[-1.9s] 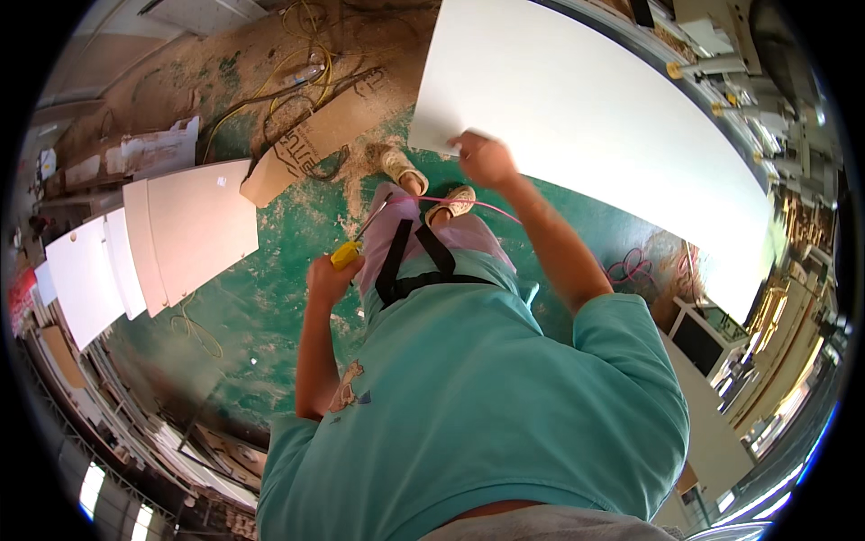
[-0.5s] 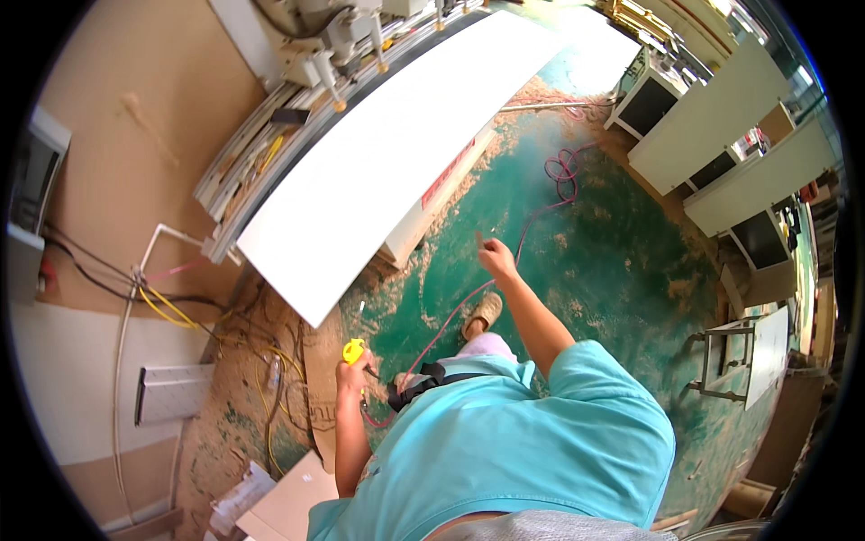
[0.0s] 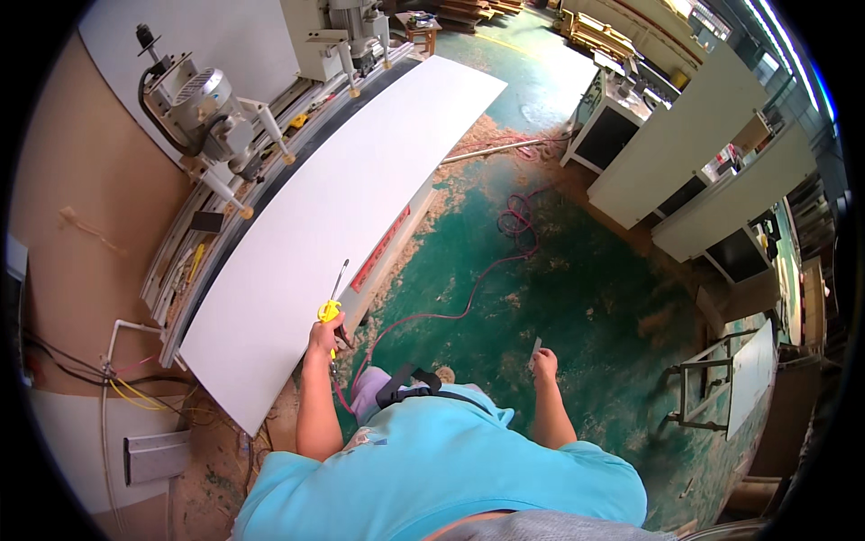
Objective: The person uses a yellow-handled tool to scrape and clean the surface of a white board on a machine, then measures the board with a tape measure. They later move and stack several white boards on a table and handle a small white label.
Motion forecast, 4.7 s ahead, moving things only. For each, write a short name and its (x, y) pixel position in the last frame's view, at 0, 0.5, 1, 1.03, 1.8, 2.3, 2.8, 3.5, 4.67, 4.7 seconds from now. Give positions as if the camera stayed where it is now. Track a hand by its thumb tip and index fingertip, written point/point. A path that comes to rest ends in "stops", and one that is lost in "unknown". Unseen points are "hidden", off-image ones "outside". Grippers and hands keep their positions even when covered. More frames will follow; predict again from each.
yellow air blow gun: (328, 311) (379, 236) (373, 154) (373, 149) (478, 89) (501, 58) (368, 131) (385, 88) (470, 145) (465, 146)
long white board: (324, 203) (324, 203) (324, 203) (324, 203) (324, 203) (378, 198) (368, 240) (368, 256) (377, 233) (372, 232)
small metal scraper blade: (535, 352) (441, 139) outside outside hidden hidden hidden hidden hidden hidden
left hand: (343, 314)/(345, 326) (393, 242)/(390, 251) (382, 147)/(379, 155) (382, 143)/(378, 149) (370, 230)/(363, 243) (380, 253)/(383, 263) (400, 286)/(400, 282) (392, 318)/(384, 312) (346, 275)/(341, 257) (344, 275)/(340, 256)
right hand: (533, 352)/(534, 348) (450, 143)/(450, 141) outside outside (482, 91)/(480, 96) (498, 61)/(501, 66) (377, 134)/(375, 134) (398, 96)/(394, 91) (465, 137)/(459, 130) (461, 139)/(455, 132)

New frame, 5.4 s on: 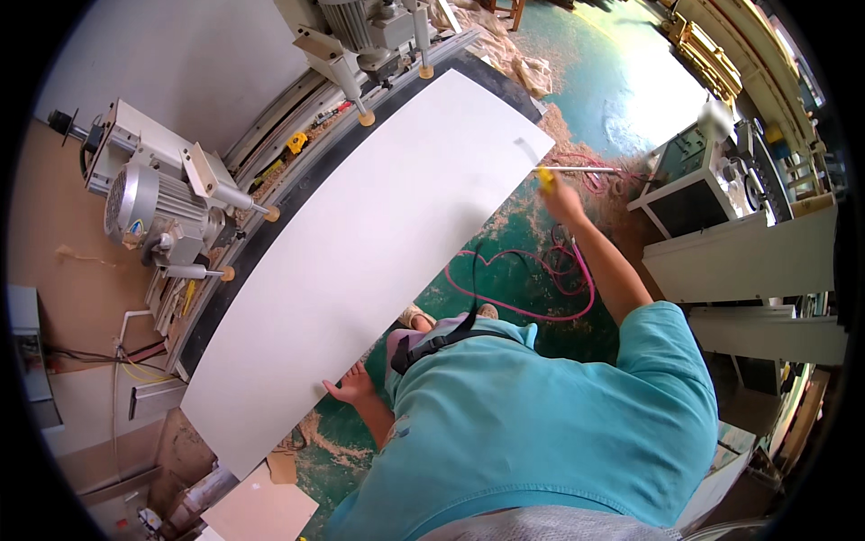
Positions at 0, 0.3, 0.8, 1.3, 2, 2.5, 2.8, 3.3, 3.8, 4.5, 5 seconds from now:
yellow air blow gun: (545, 179) (580, 178) (542, 240) (319, 347) (289, 414) (309, 362) (346, 280) (368, 271) (381, 239) (367, 348) (357, 445)
long white board: (345, 250) (342, 246) (337, 264) (278, 330) stops
small metal scraper blade: hidden hidden hidden hidden hidden outside outside (449, 77) (576, 172) (435, 99) (237, 303)
left hand: (322, 379)/(334, 357) (335, 352)/(341, 361) (380, 314)/(368, 306) (306, 423)/(299, 425) (291, 417)/(297, 405) (321, 363)/(323, 359) (360, 276)/(368, 275) (383, 267)/(388, 282) (396, 235)/(397, 255) (375, 334)/(387, 354) (352, 438)/(364, 438)
right hand: (524, 217)/(529, 199) (569, 196)/(575, 179) (548, 253)/(537, 232) (330, 355)/(316, 338) (212, 342)/(215, 322) (324, 2)/outside outside (449, 85)/(450, 85) (569, 171)/(573, 174) (430, 103)/(430, 98) (239, 309)/(239, 306)

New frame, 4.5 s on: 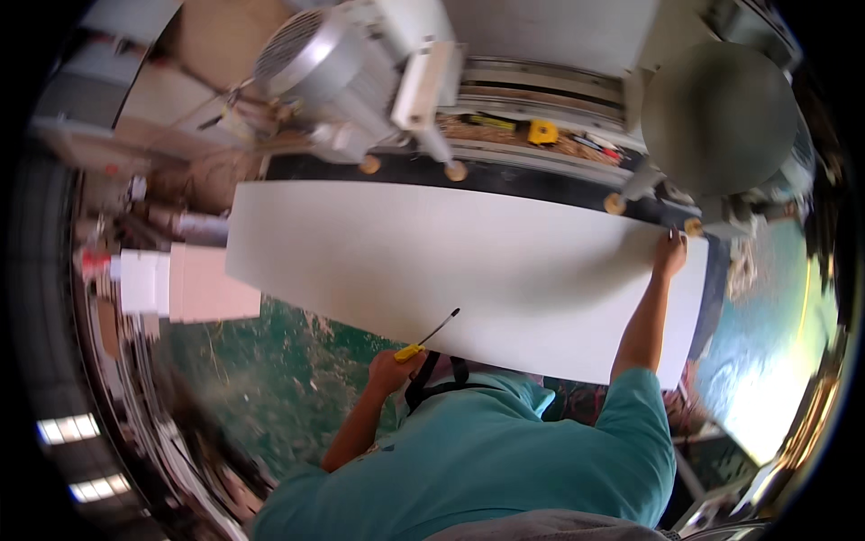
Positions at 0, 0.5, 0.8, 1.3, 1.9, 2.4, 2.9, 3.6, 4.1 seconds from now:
yellow air blow gun: (407, 352) (329, 361) (311, 389) (309, 375) (311, 373) (322, 380) (386, 447) (495, 482) (598, 471)
small metal scraper blade: (672, 231) (360, 181) (272, 176) (252, 221) (235, 271) (321, 308) (347, 310) (521, 337) (717, 371)
left hand: (422, 355)/(414, 368) (331, 357)/(339, 363) (312, 380)/(320, 383) (308, 368)/(315, 371) (309, 364)/(317, 367) (320, 372)/(330, 376) (385, 437)/(397, 440) (500, 477)/(507, 481) (610, 467)/(607, 472)
right hand: (666, 230)/(670, 224) (357, 187)/(359, 183) (271, 181)/(274, 177) (250, 283)/(253, 283) (237, 268)/(239, 271) (324, 298)/(323, 305) (355, 301)/(352, 310) (539, 330)/(524, 340) (721, 368)/(715, 370)

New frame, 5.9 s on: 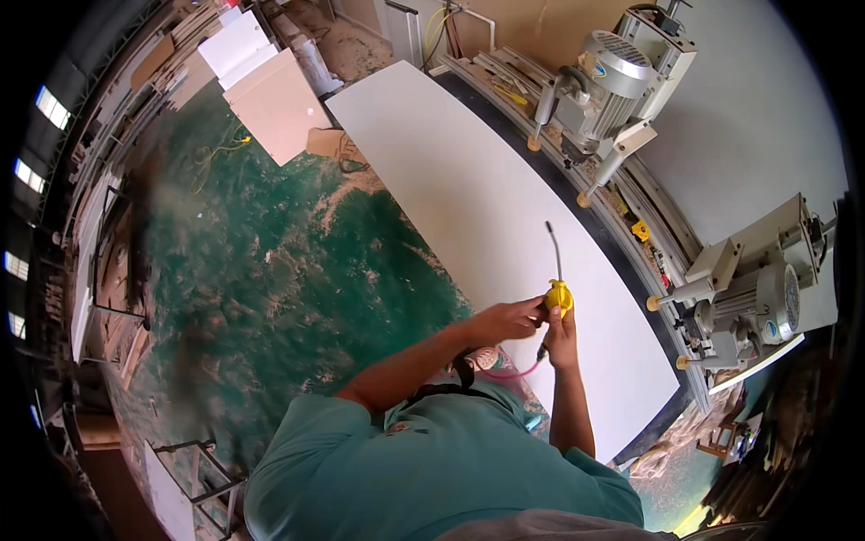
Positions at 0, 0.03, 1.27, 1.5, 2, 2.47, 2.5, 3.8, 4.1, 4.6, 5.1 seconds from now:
yellow air blow gun: (558, 298) (551, 295) outside (554, 488) (440, 232) (501, 517) (511, 510) (544, 389) (550, 391) (530, 363) (537, 263)
long white board: (520, 243) (520, 243) (558, 178) (548, 162) (521, 141) (575, 265) (584, 290) (541, 257) (538, 243) (502, 180) (491, 177)
left hand: (530, 325)/(537, 305) (518, 310)/(525, 299) (519, 101)/(540, 104) (531, 104)/(549, 105) (537, 108)/(534, 95) (467, 88)/(443, 76) (472, 105)/(453, 87) (415, 165)/(421, 173) (417, 166)/(420, 172) (455, 167)/(457, 154) (466, 147)/(468, 138)
right hand: (546, 317)/(548, 299) (545, 312)/(543, 299) outside (551, 489)/(553, 488) (423, 233)/(438, 229) (514, 499)/(506, 494) (524, 489)/(517, 485) (543, 371)/(549, 382) (541, 373)/(547, 381) (522, 356)/(520, 368) (525, 262)/(526, 272)

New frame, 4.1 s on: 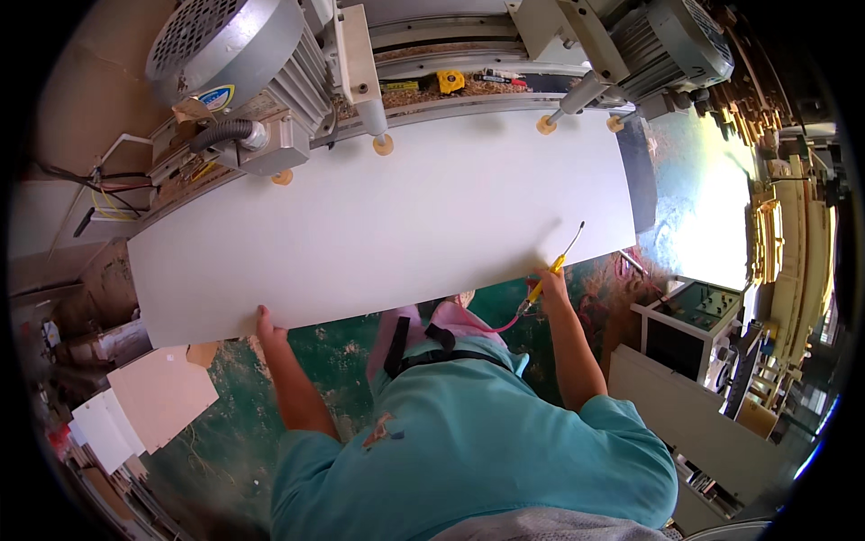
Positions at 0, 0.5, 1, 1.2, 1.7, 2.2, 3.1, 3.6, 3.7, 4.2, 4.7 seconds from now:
yellow air blow gun: (556, 266) (525, 292) (429, 258) (455, 259) (407, 198) hidden hidden hidden hidden hidden hidden
long white board: (399, 214) (323, 236) (350, 168) stops
left hand: (258, 303)/(264, 297) (274, 275)/(259, 267) (253, 251)/(243, 244) (279, 276)/(269, 268) (435, 395)/(432, 393) (415, 430)/(411, 427) (433, 500)/(437, 496) (408, 495)/(412, 491) (404, 510)/(407, 507) outside outside
right hand: (535, 268)/(542, 261) (518, 298)/(528, 301) (428, 268)/(439, 269) (454, 269)/(462, 270) (419, 205)/(416, 192) (377, 250)/(363, 229) (259, 408)/(252, 398) outside (306, 529)/(306, 528) (311, 538)/(312, 536) outside

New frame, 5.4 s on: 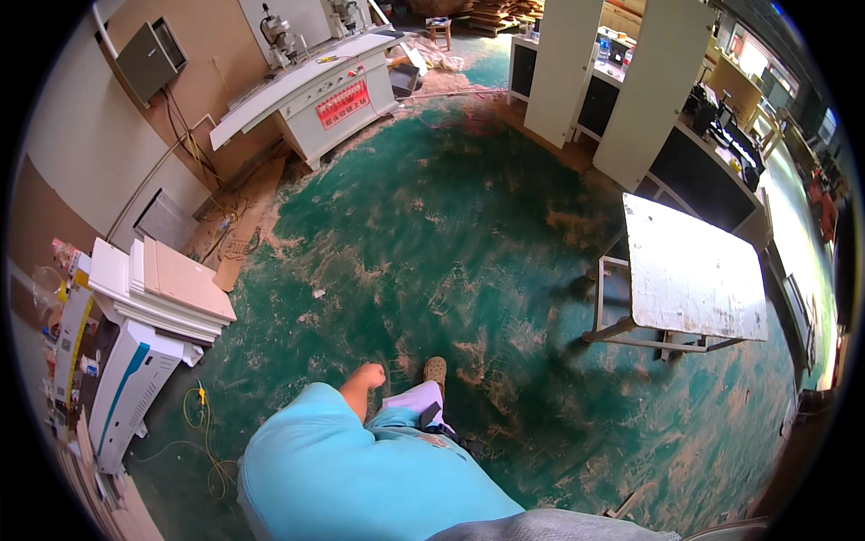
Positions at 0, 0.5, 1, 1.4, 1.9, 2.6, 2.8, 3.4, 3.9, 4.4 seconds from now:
left hand: (384, 378)/(384, 375) (415, 310)/(414, 308) (471, 209)/(468, 210) (503, 194)/(501, 194) (573, 107)/(572, 109) (635, 201)/(632, 203) (629, 192)/(628, 193) (614, 204)/(612, 204) stops
right hand: (480, 485)/(485, 469) (523, 385)/(517, 365) (568, 274)/(563, 266) (603, 230)/(600, 230) (646, 157)/(642, 153) (661, 184)/(653, 186) (649, 204)/(648, 206) (626, 201)/(626, 203) (628, 208)/(628, 210) (632, 214)/(631, 216)

